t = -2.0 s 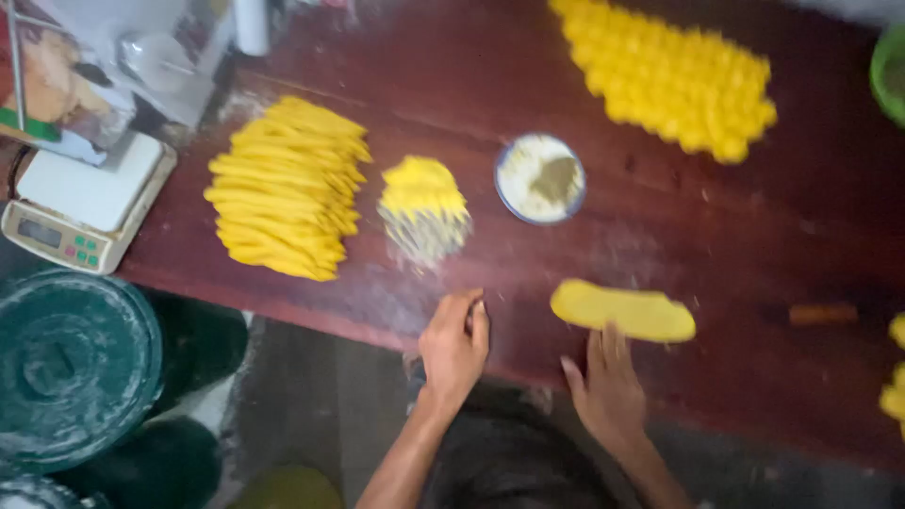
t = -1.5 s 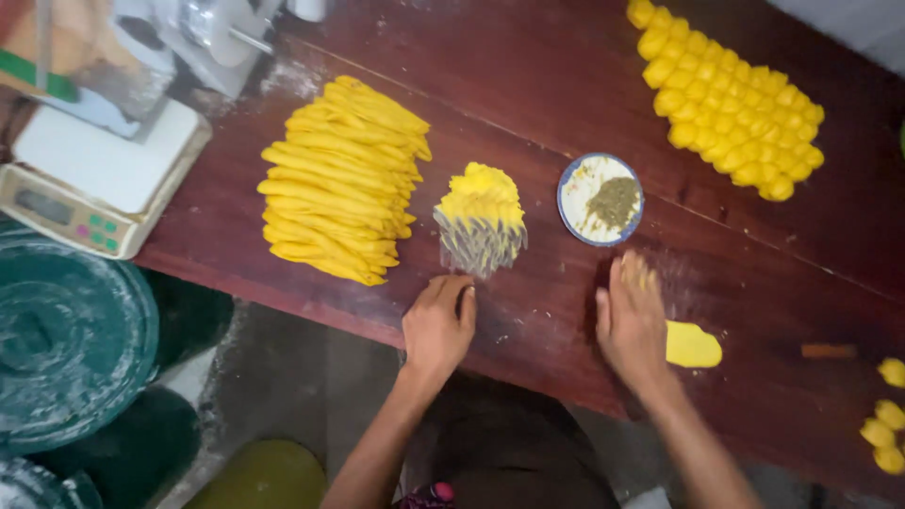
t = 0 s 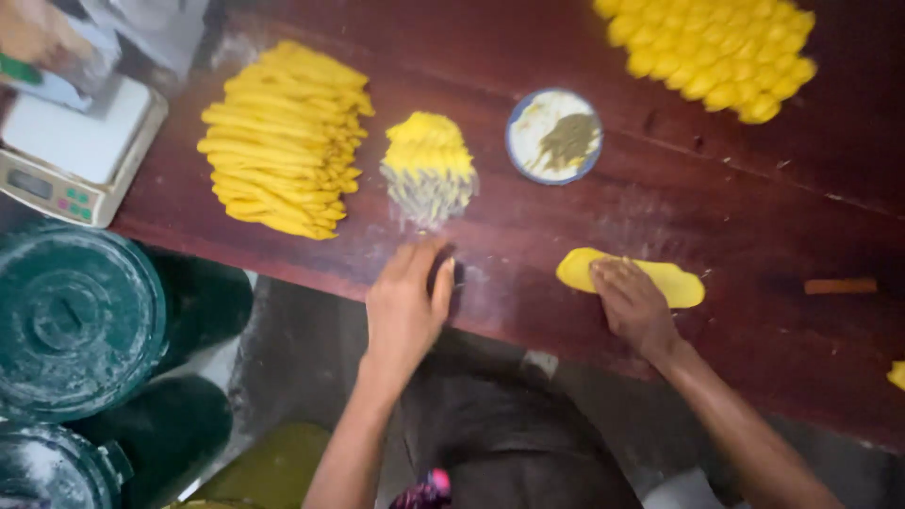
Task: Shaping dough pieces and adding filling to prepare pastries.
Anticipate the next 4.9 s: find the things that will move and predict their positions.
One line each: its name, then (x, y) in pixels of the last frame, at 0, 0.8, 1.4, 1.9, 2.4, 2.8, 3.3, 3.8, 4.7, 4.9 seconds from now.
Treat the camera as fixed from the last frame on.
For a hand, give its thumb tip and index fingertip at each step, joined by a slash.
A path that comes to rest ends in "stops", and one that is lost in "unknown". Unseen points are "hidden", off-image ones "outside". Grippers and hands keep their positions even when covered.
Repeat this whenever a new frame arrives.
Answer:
yellow dough piece: (631, 279) (631, 279) (631, 279) (631, 279) (631, 279) (631, 279) (598, 278) (579, 290) (615, 275) (617, 293)
left hand: (450, 268)/(448, 246) (537, 318)/(538, 287) (531, 303)/(529, 277) (530, 324)/(529, 302) (506, 310)/(506, 299) (508, 317)/(510, 302) (542, 263)/(553, 247) (532, 263)/(529, 265) (589, 260)/(589, 197) (584, 282)/(590, 240)
right hand: (598, 283)/(590, 272) (599, 322)/(624, 290) (556, 327)/(604, 288) (586, 310)/(642, 278) (558, 322)/(609, 290) (543, 342)/(568, 295) (615, 252)/(619, 241) (627, 279)/(629, 279) (583, 267)/(610, 198) (580, 316)/(612, 258)

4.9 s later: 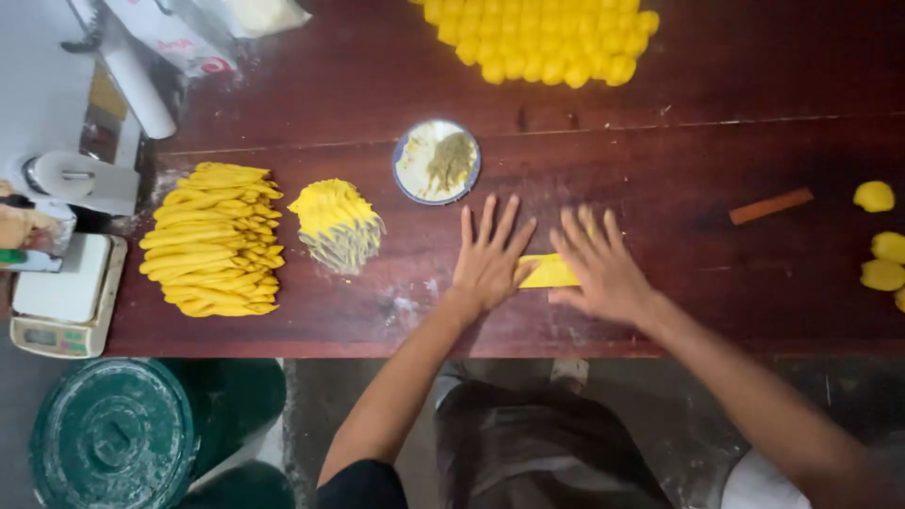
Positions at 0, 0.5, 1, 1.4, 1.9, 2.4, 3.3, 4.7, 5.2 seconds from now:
yellow dough piece: (546, 270) (540, 278) (534, 265) (558, 255) (507, 282) (136, 248) hidden hidden hidden
yellow dough piece: (619, 69) (619, 69) (619, 69) (619, 69) (619, 69) (619, 69) (619, 69) (509, 233) (552, 238)
left hand: (539, 266)/(533, 223) (533, 292)/(526, 241) (533, 263)/(517, 212) (561, 265)/(534, 222) (496, 304)/(506, 281) (106, 238)/(125, 226) (178, 258)/(152, 241) (456, 208)/(475, 238) (528, 196)/(532, 230)
right hand: (548, 300)/(555, 234) (538, 288)/(541, 229) (542, 259)/(545, 211) (563, 261)/(570, 225) (553, 274)/(551, 260) (203, 236)/(187, 216) (619, 226)/(631, 208) (481, 235)/(501, 225) (543, 226)/(547, 225)

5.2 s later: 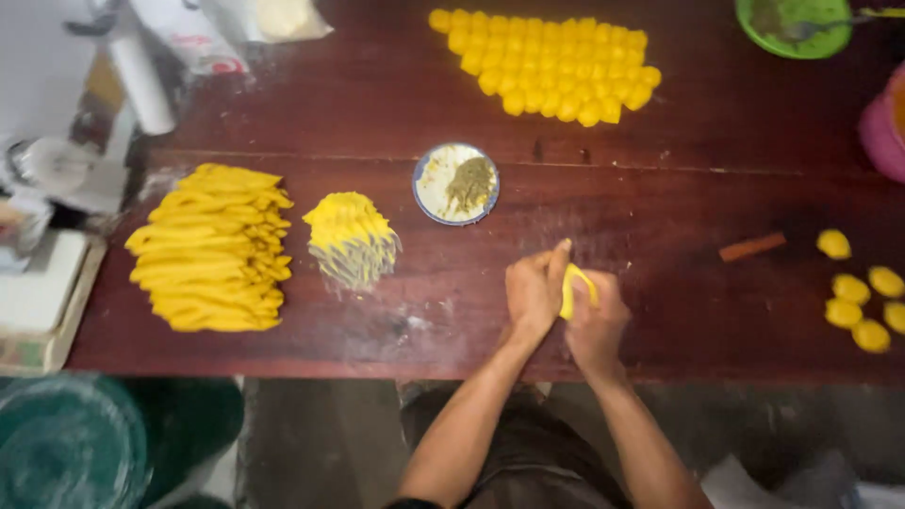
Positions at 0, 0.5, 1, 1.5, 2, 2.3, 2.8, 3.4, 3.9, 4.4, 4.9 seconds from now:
yellow dough piece: (574, 290) hidden hidden hidden (508, 379) (599, 293) (613, 291) (612, 297) (593, 297) (600, 272) (596, 293)
left hand: (566, 249)/(564, 281) (460, 333)/(450, 359) (326, 405)/(324, 435) (331, 419)/(326, 446) (524, 386)/(513, 383) (583, 303)/(587, 290) (577, 295)/(584, 283) (589, 294)/(578, 299) (542, 298)/(547, 285) (569, 293)/(558, 280) (489, 314)/(491, 308)
right hand: (575, 278)/(579, 277) (528, 289)/(537, 245) (402, 298)/(396, 234) (388, 291)/(380, 249) (565, 310)/(552, 286) (672, 351)/(675, 307) (570, 329)/(599, 288) (541, 358)/(574, 304) (498, 364)/(529, 311) (518, 311)/(530, 274) (615, 346)/(625, 308)

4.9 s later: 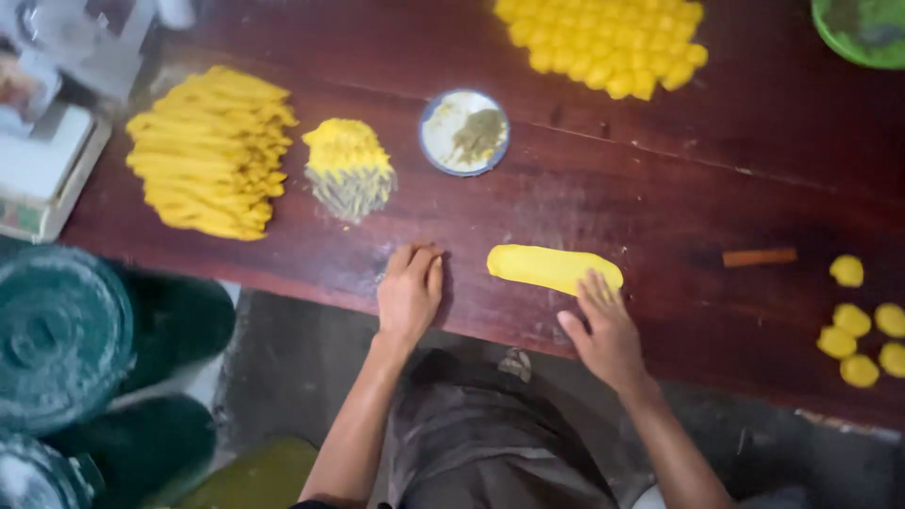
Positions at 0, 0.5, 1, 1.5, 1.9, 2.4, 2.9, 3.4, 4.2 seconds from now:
yellow dough piece: (554, 269) (554, 269) (554, 269) (554, 269) (554, 269) (554, 269) (530, 282) (541, 271) (546, 288)
left hand: (438, 263)/(442, 257) (419, 276)/(424, 271) (409, 266)/(416, 261) (423, 267)/(426, 265) (410, 280)/(424, 263) (440, 272)/(448, 251) (475, 273)/(475, 243) (487, 257)/(493, 241) (529, 298)/(541, 236)
right hand: (560, 317)/(578, 283) (496, 269)/(497, 240) (460, 178)/(464, 156) (543, 200)/(540, 206) (539, 291)/(538, 264) (541, 311)/(570, 262) (557, 315)/(575, 290) (566, 267)/(576, 262) (537, 294)/(564, 236)

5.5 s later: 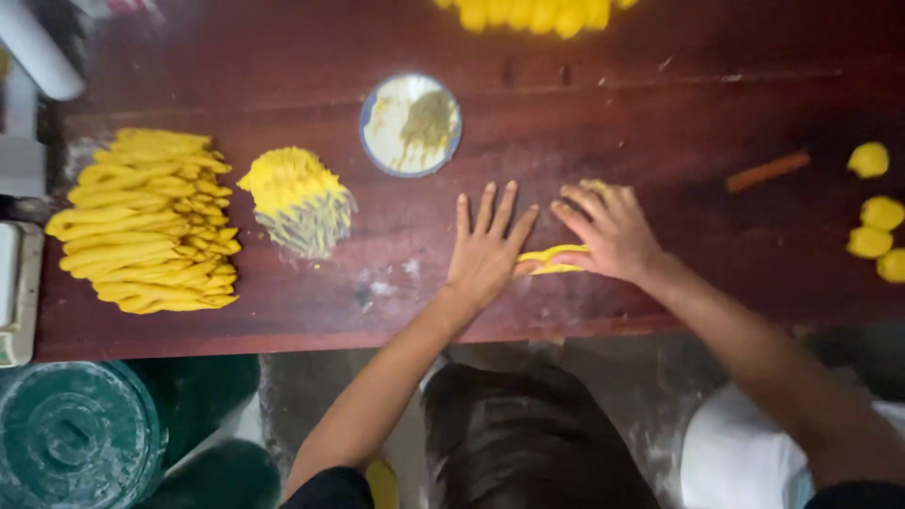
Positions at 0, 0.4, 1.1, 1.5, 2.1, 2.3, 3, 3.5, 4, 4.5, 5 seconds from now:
yellow dough piece: (554, 259) (552, 245) (569, 268) (232, 220) hidden hidden hidden hidden hidden hidden hidden
yellow dough piece: (474, 18) (474, 18) (474, 18) (474, 18) (474, 18) (474, 18) (494, 28) (455, 242) (454, 234) (387, 326) (232, 441)
left hand: (540, 268)/(534, 211) (549, 266)/(534, 215) (531, 301)/(527, 267) (138, 285)/(104, 261) (51, 264)/(38, 251) (28, 236)/outside (493, 25)/(483, 23) (443, 223)/(457, 242) (431, 203)/(452, 232) (348, 305)/(366, 315) (225, 428)/(251, 436)
right hand: (549, 260)/(554, 203) (573, 278)/(577, 232) (595, 273)/(589, 263) (263, 231)/(240, 207) (411, 239)/(404, 223) (485, 212)/(484, 196) (650, 172)/(645, 161) (434, 247)/(449, 216) (445, 230)/(461, 228) (428, 295)/(422, 276) (298, 266)/(291, 218)

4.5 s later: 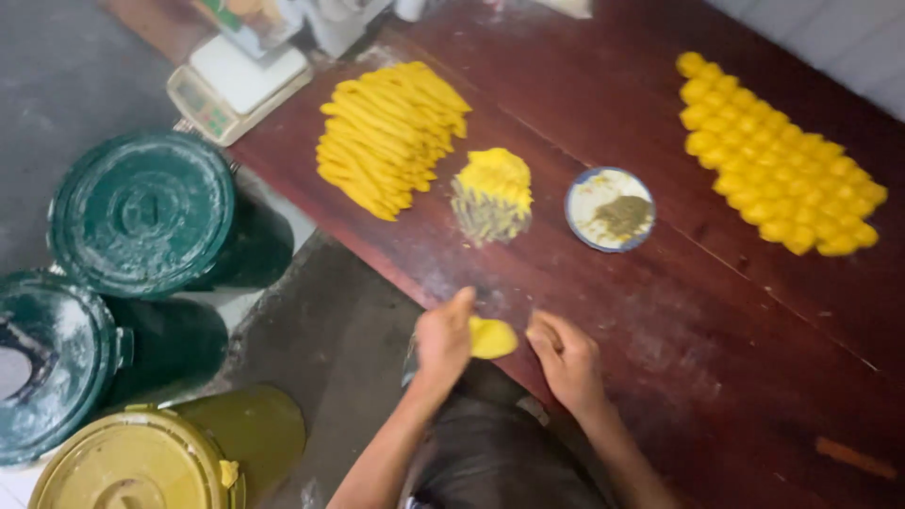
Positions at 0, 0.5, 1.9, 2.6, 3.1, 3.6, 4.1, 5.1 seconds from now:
yellow dough piece: (489, 338) (310, 344) (616, 322) (624, 319) (621, 314) (605, 311) stops
left hand: (467, 301)/(466, 319) (302, 328)/(311, 349) (591, 309)/(605, 305) (579, 298)/(597, 292) (574, 304)/(587, 300) (550, 270)/(555, 255) (543, 290)/(547, 272) (476, 222)/(481, 202)
right hand: (534, 337)/(537, 319) (444, 246)/(462, 209) (557, 337)/(588, 315) (560, 347)/(620, 320) (573, 337)/(623, 314) (515, 340)/(540, 308) (581, 328)/(617, 305) (520, 308)/(528, 284)

